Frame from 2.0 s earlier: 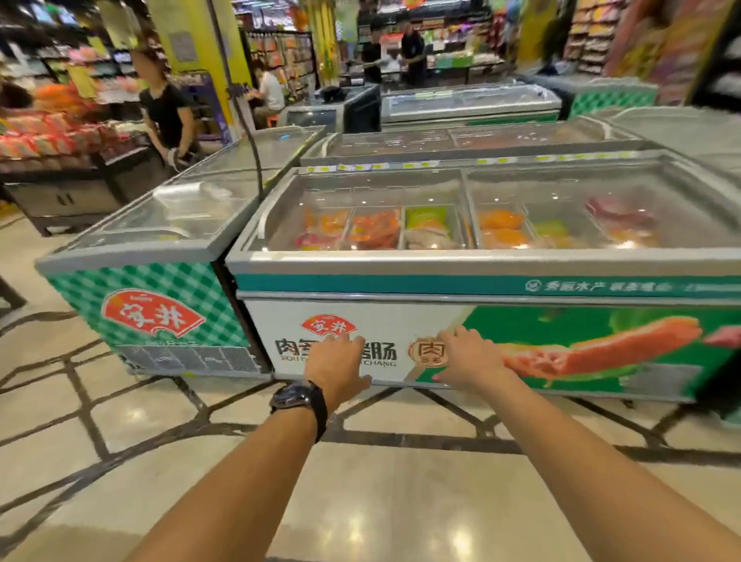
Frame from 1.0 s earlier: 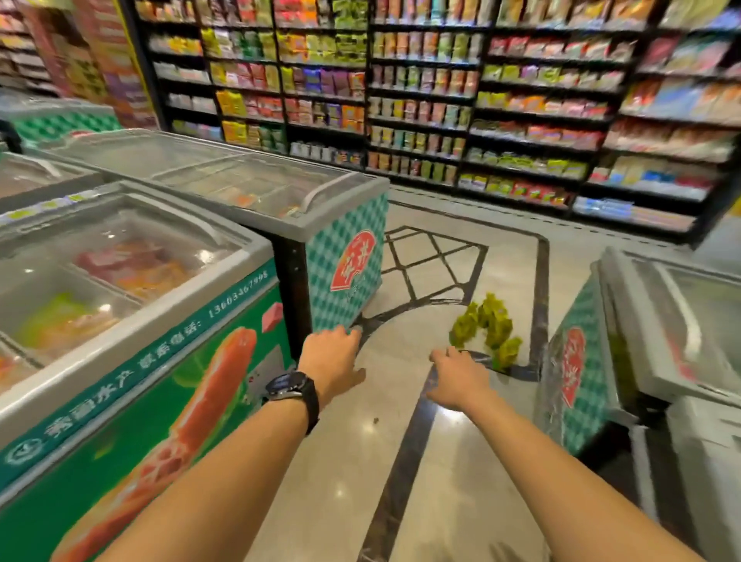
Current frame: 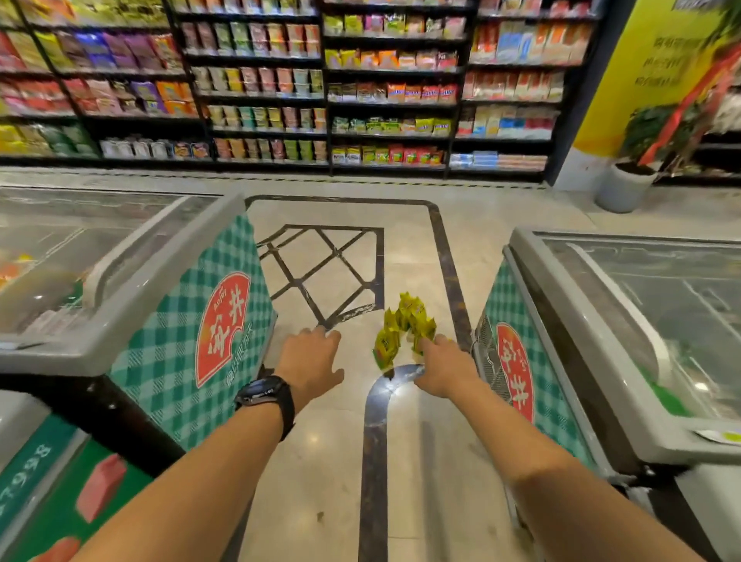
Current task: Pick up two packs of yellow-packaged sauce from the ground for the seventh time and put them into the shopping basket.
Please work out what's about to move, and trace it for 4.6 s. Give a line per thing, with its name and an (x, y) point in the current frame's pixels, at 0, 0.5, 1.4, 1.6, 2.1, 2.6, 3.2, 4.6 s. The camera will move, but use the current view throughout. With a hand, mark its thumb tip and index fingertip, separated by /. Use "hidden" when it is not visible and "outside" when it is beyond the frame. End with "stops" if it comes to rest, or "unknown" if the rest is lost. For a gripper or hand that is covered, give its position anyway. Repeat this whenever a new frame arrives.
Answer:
yellow soybean paste pouch: (386, 349) (386, 349) (386, 349) (386, 349) (386, 349) (386, 348) (365, 342) (357, 347)
yellow soybean paste pouch: (390, 323) (390, 323) (390, 323) (390, 323) (390, 323) (390, 320) (390, 328) (389, 346)
left hand: (346, 367)/(333, 338) (358, 281)/(350, 267) (369, 328)/(365, 320) (369, 342)/(366, 332) (383, 349)/(385, 330) (384, 338)/(387, 329) (362, 333)/(358, 333) (357, 350)/(351, 340)
right hand: (415, 374)/(420, 346) (415, 295)/(419, 281) (392, 322)/(398, 313) (389, 325)/(397, 315) (391, 320)/(397, 316) (389, 319)/(392, 319) (389, 320)/(391, 321) (387, 351)/(388, 341)

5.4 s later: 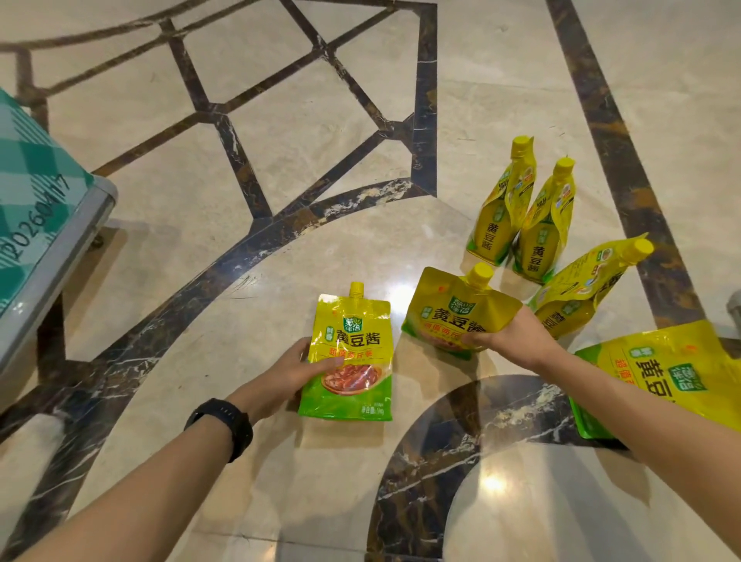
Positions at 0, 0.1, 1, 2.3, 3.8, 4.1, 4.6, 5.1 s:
yellow soybean paste pouch: (459, 313) (457, 310) (435, 360) hidden hidden hidden hidden hidden
right hand: (459, 339)/(464, 303) (460, 337)/(462, 298) (435, 369)/(431, 359) unknown

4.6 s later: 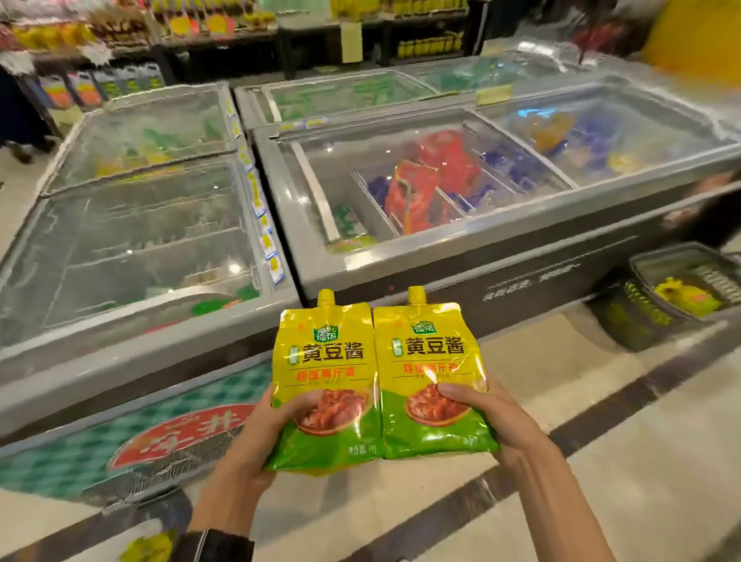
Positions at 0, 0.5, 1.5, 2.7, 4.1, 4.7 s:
yellow soybean paste pouch: (325, 386) (548, 338) outside outside (651, 297) (650, 294)
yellow soybean paste pouch: (430, 379) (649, 392) outside outside (726, 285) (697, 286)
left hand: (329, 418)/(325, 379) (566, 350)/(546, 342) outside outside (649, 293)/(639, 282) (662, 297)/(657, 293)
right hand: (435, 401)/(426, 370) (663, 401)/(644, 385) outside outside (730, 277)/(727, 285) (703, 285)/(698, 281)

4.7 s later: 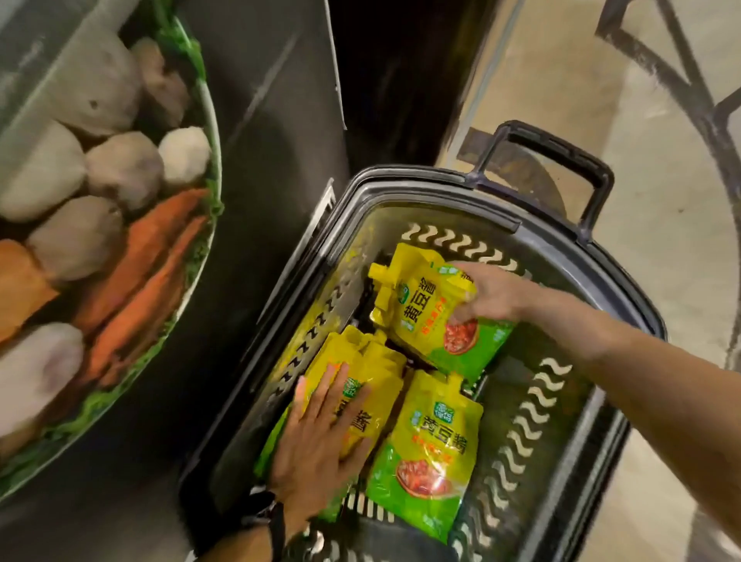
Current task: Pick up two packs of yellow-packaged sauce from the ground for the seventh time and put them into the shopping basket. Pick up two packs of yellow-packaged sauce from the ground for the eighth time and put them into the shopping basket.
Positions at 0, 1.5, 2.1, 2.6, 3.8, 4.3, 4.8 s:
left hand: (371, 434)/(362, 386) (375, 423)/(382, 381) (404, 445)/(382, 336) unknown
right hand: (449, 323)/(437, 280) (427, 327)/(417, 283) (646, 496)/(667, 339) unknown

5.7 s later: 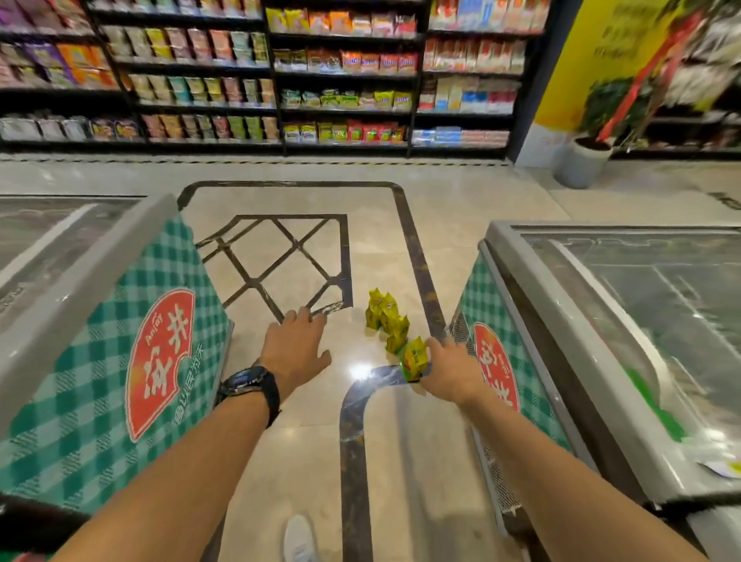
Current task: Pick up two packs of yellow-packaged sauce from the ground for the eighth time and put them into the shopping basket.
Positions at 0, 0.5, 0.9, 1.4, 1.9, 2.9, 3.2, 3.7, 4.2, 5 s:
yellow soybean paste pouch: (375, 308) (375, 308) (375, 308) (375, 308) (375, 308) (339, 333) (337, 334) (339, 329) stops
yellow soybean paste pouch: (389, 314) (389, 314) (389, 314) (389, 314) (386, 314) (384, 312) (374, 320) (362, 328) (370, 320) (370, 319)
left hand: (331, 347)/(322, 318) (337, 264)/(334, 247) (367, 223)/(364, 214) (367, 274)/(367, 267) (359, 297)/(374, 292) (342, 318)/(341, 318) (338, 323)/(336, 321) (337, 325)/(338, 321) (337, 321)/(335, 320) (338, 328)/(337, 320)
right hand: (420, 375)/(428, 348) (396, 287)/(405, 270) (413, 247)/(419, 236) (394, 287)/(400, 280) (382, 305)/(390, 304) (385, 306)/(384, 306) (378, 311)/(378, 311) (368, 328)/(363, 326) (373, 313)/(375, 312) (371, 312)/(373, 310)

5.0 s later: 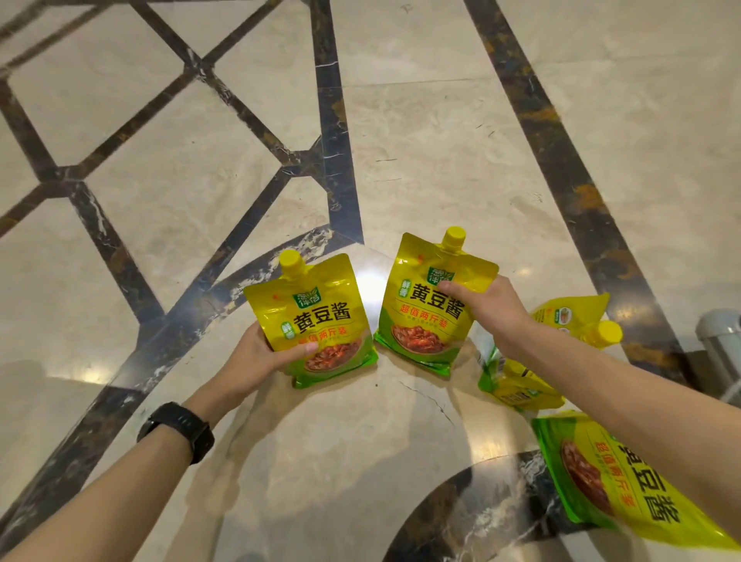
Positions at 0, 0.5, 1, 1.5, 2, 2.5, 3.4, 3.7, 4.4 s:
yellow soybean paste pouch: (316, 321) (325, 346) (323, 346) (323, 345) (318, 350) (310, 355) hidden hidden hidden
yellow soybean paste pouch: (432, 302) (427, 301) (420, 318) (413, 322) (404, 349) (423, 339) hidden hidden hidden
left hand: (315, 348)/(313, 312) (326, 363)/(312, 349) (324, 375)/(303, 349) (322, 368)/(304, 342) (318, 360)/(300, 343) (322, 381)/(300, 346) unknown
right hand: (440, 280)/(443, 270) (430, 277)/(432, 273) (418, 321)/(442, 302) (402, 336)/(419, 316) (399, 355)/(400, 337) (425, 356)/(422, 330) unknown

